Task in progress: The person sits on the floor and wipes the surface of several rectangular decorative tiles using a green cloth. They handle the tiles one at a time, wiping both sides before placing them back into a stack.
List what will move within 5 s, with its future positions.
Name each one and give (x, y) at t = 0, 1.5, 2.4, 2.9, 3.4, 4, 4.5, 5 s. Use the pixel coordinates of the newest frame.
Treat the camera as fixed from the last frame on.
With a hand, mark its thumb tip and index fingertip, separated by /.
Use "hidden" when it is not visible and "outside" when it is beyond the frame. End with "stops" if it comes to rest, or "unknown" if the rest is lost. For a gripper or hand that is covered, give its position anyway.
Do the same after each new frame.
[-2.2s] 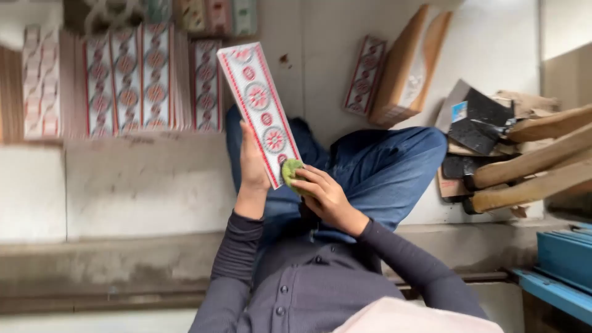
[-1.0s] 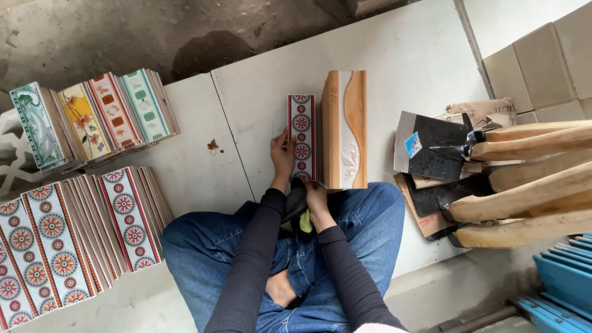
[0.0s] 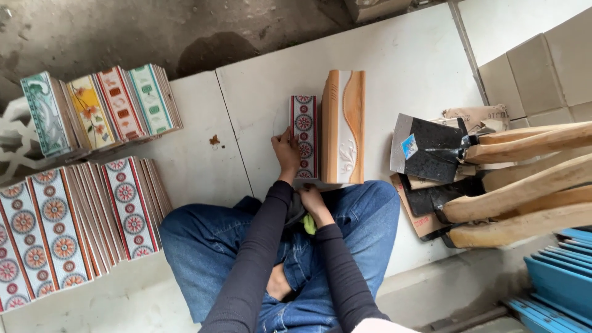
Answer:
green and dark grey cloth: (302, 216) (190, 254) outside (215, 309) (197, 311) outside outside outside
white tile with red medallions: (130, 208) (143, 219) (213, 299) (257, 306) (212, 306) (144, 307) (215, 267) (192, 281)
left hand: (295, 135)/(288, 127) (176, 266)/(151, 266) (172, 329)/(217, 287) (231, 321)/(241, 296) outside/(191, 300) outside/(123, 316) (193, 302)/(218, 268) (164, 324)/(179, 275)
right hand: (297, 185)/(303, 184) (155, 248)/(163, 239) (268, 325)/(266, 319) (232, 313)/(207, 315) (209, 330)/(197, 314) outside outside outside

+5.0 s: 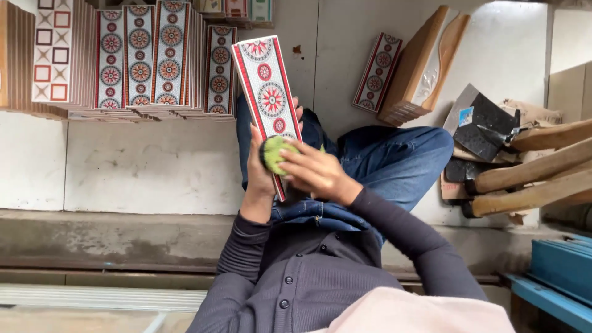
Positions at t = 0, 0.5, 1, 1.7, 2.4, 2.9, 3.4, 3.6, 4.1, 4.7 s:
green and dark grey cloth: (278, 155) (294, 101) (284, 136) (347, 67) (327, 108) (322, 104) (330, 110) (300, 163) (299, 173) (289, 171)
white tile with red medallions: (275, 113) (306, 148) (302, 151) (326, 159) (325, 158) (320, 149) (323, 149) (296, 112) (285, 118) (280, 123)
left hand: (252, 126)/(270, 100) (283, 144)/(319, 143) (281, 149)/(300, 141) (308, 157)/(324, 139) (313, 153)/(329, 139) (304, 141)/(318, 122) (300, 148)/(314, 122) (279, 124)/(294, 101) (265, 129)/(287, 108) (277, 135)/(299, 122)
right hand: (283, 176)/(279, 166) (291, 139)/(285, 126) (287, 165)/(283, 152) (340, 93)/(343, 76) (326, 78)/(325, 56) (321, 84)/(318, 68) (326, 91)/(334, 72) (291, 161)/(301, 142) (281, 180)/(282, 170) (283, 175)/(278, 166)

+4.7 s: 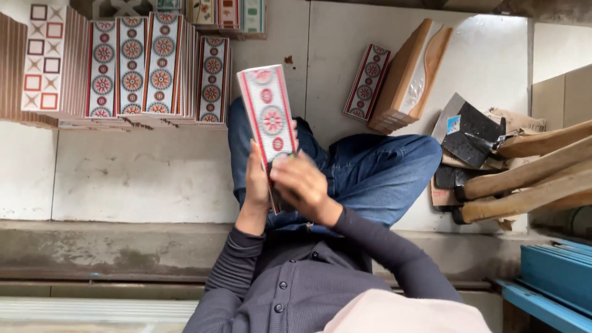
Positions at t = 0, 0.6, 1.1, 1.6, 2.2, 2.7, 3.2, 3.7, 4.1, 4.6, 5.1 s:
green and dark grey cloth: (282, 180) (296, 157) (305, 162) (301, 192) (273, 189) (300, 117) (318, 191) (377, 127) (302, 132) (331, 204) (337, 184)
white tile with red medallions: (274, 132) (301, 149) (275, 125) (263, 124) (232, 108) (287, 129) (297, 117) (284, 140) (294, 141) (296, 129) (348, 101)
left hand: (270, 144)/(293, 131) (281, 149)/(296, 135) (273, 133)/(255, 112) (280, 144)/(240, 118) (214, 136)/(233, 86) (288, 155)/(290, 120) (282, 137)/(277, 103) (257, 136)/(291, 116) (271, 137)/(297, 125) (271, 123)/(296, 108) (341, 107)/(334, 92)
right hand: (276, 184)/(271, 175) (290, 135)/(287, 131) (304, 151)/(309, 138) (295, 193)/(298, 183) (274, 191)/(272, 186) (296, 138)/(295, 106) (307, 179)/(313, 159) (385, 139)/(407, 114) (288, 161)/(287, 147) (325, 208)/(334, 212) (348, 153)/(343, 149)

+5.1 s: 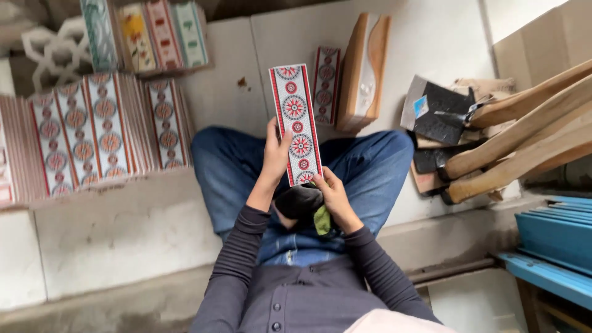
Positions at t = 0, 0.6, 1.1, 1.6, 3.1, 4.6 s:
green and dark grey cloth: (308, 207) (308, 141) (308, 147) (305, 151) (239, 150) (207, 180)
white tile with red medallions: (297, 125) (324, 73) (324, 78) (320, 82) (321, 73) (321, 73)
left hand: (291, 132)/(282, 118) (313, 78)/(311, 68) (312, 83)/(309, 76) (306, 88)/(305, 82) (162, 158)/(141, 142) (187, 162)/(170, 165)
right hand: (311, 174)/(306, 170) (321, 112)/(321, 116) (323, 117)/(326, 119) (318, 123)/(321, 125) (232, 133)/(236, 117) (177, 147)/(189, 141)

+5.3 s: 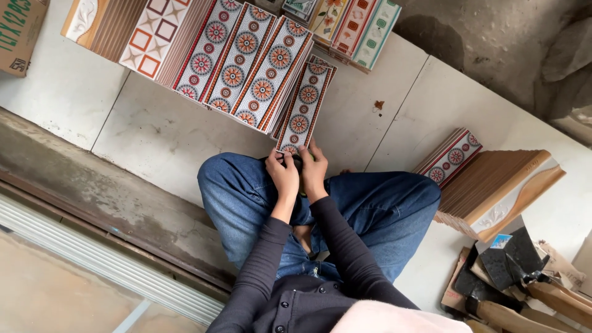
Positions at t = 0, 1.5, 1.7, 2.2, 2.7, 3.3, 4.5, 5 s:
green and dark grey cloth: (300, 176) (333, 254) (335, 266) (318, 263) (318, 234) (332, 253) (319, 233) (323, 239)
white tile with orange medallions: (304, 108) (321, 193) (306, 186) (328, 204) (288, 199) (324, 214) (321, 205) (325, 203)
left hand: (288, 154)/(275, 149) (309, 217)/(340, 204) (283, 209)/(317, 186) (294, 224)/(326, 201) (285, 230)/(303, 199) (323, 265)/(319, 228) (316, 253)/(319, 217) (318, 246)/(319, 210)
right hand: (298, 147)/(309, 136) (302, 280)/(320, 241) (327, 285)/(314, 278) (314, 284)/(298, 267) (310, 250)/(302, 242) (332, 289)/(317, 267) (322, 256)/(316, 244) (328, 270)/(312, 244)

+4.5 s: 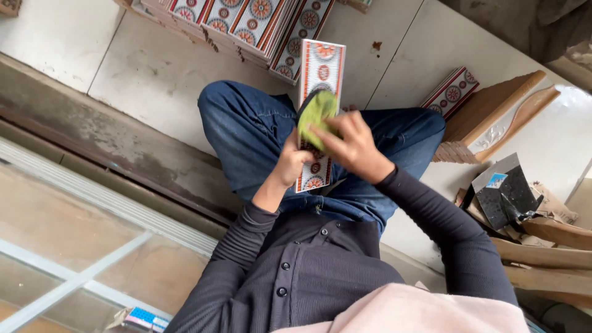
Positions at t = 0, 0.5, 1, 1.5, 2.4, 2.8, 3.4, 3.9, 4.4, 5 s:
green and dark grey cloth: (317, 118) (321, 123) (331, 120) (342, 121) (331, 142) (362, 56) (378, 65) (355, 131) (335, 157) (349, 73)
white tile with orange medallions: (318, 117) (322, 118) (320, 105) (332, 121) (332, 101) (337, 117) (343, 127) (330, 100) (318, 92) (336, 141)
left hand: (314, 163)/(316, 124) (316, 157)/(317, 120) (278, 108)/(317, 95) (293, 117)/(331, 109) (294, 103)/(327, 88) (314, 131)/(328, 143) (329, 135)/(338, 131) (310, 108)/(314, 91) (312, 95)/(303, 65) (320, 132)/(355, 145)
right hand: (321, 141)/(314, 131) (327, 153)/(310, 132) (312, 138)/(311, 122) (325, 138)/(330, 138) (316, 164)/(315, 157) (353, 65)/(355, 52) (370, 72)/(379, 52) (343, 122)/(351, 98) (321, 166)/(331, 157) (342, 72)/(347, 51)

